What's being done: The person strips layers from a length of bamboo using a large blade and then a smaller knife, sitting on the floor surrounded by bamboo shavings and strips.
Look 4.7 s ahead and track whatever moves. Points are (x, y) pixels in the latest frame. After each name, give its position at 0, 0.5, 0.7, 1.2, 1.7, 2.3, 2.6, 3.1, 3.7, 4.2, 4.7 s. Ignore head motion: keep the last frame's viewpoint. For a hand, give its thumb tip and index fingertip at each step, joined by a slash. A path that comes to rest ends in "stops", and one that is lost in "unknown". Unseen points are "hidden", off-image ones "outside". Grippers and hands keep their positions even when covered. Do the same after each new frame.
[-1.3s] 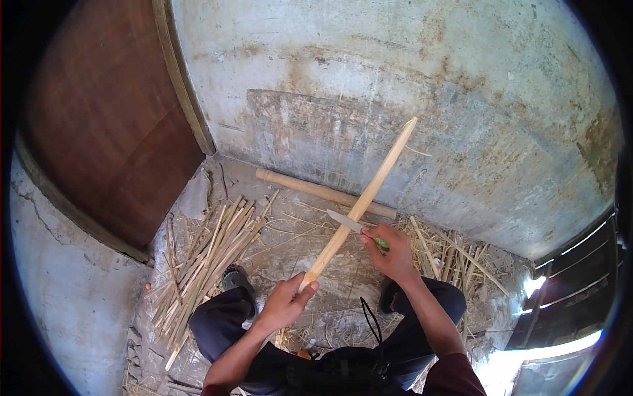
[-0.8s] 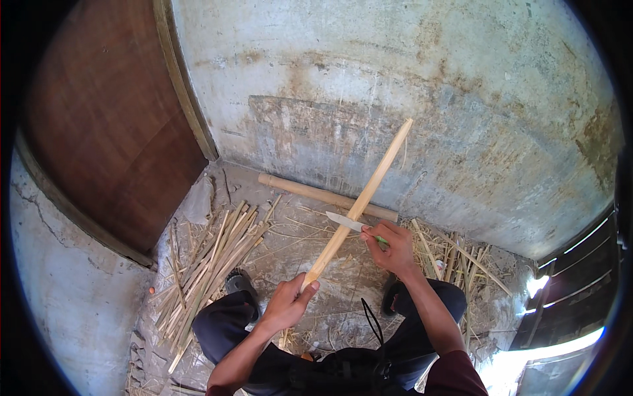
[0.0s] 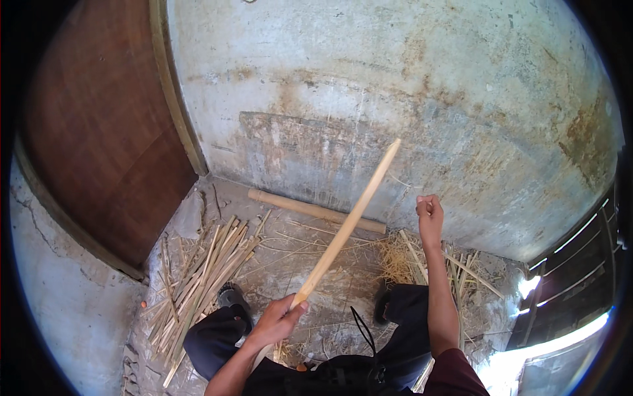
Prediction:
long pale bamboo strip: (327, 258) (309, 253) (314, 247) (324, 246) (316, 252) (313, 254) (312, 252) (314, 250) (313, 251) (313, 251) (307, 254)
small green-handled knife: (425, 203) (383, 230) (348, 240) (333, 254) (315, 272) (327, 249) (313, 272) (314, 271) (316, 266) (318, 265) (328, 256)
left hand: (305, 306)/(300, 311) (305, 297)/(297, 306) (308, 287)/(296, 301) (324, 280)/(315, 288) (314, 285)/(306, 280) (310, 279)/(302, 282) (308, 277)/(302, 278) (308, 276)/(307, 282) (307, 275)/(302, 282) (310, 275)/(304, 281) (302, 283)/(299, 285)
right hand: (420, 199)/(419, 203) (375, 225)/(376, 223) (353, 251)/(357, 244) (341, 266)/(344, 258) (325, 283)/(325, 275) (331, 262)/(334, 257) (324, 280)/(324, 275) (323, 279)/(324, 275) (323, 274)/(327, 271) (330, 270)/(331, 267) (339, 261)/(341, 257)

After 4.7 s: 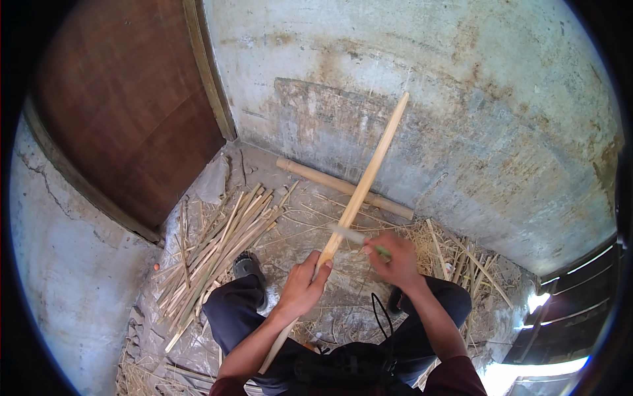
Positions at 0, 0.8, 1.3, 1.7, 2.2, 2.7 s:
long pale bamboo strip: (338, 234) (342, 234) (346, 239) (347, 243) (350, 254) (350, 279)
small green-handled knife: (360, 239) (344, 245) (402, 197) (389, 211) (397, 204) (447, 180)
left hand: (329, 264)/(325, 266) (333, 262)/(326, 262) (333, 271)/(327, 271) (334, 275)/(329, 275) (331, 292)/(327, 288) (325, 314)/(320, 311)
right hand: (371, 246)/(374, 242) (351, 254)/(355, 250) (402, 210)/(406, 209) (396, 218)/(400, 217) (402, 212)/(406, 211) (444, 183)/(445, 188)

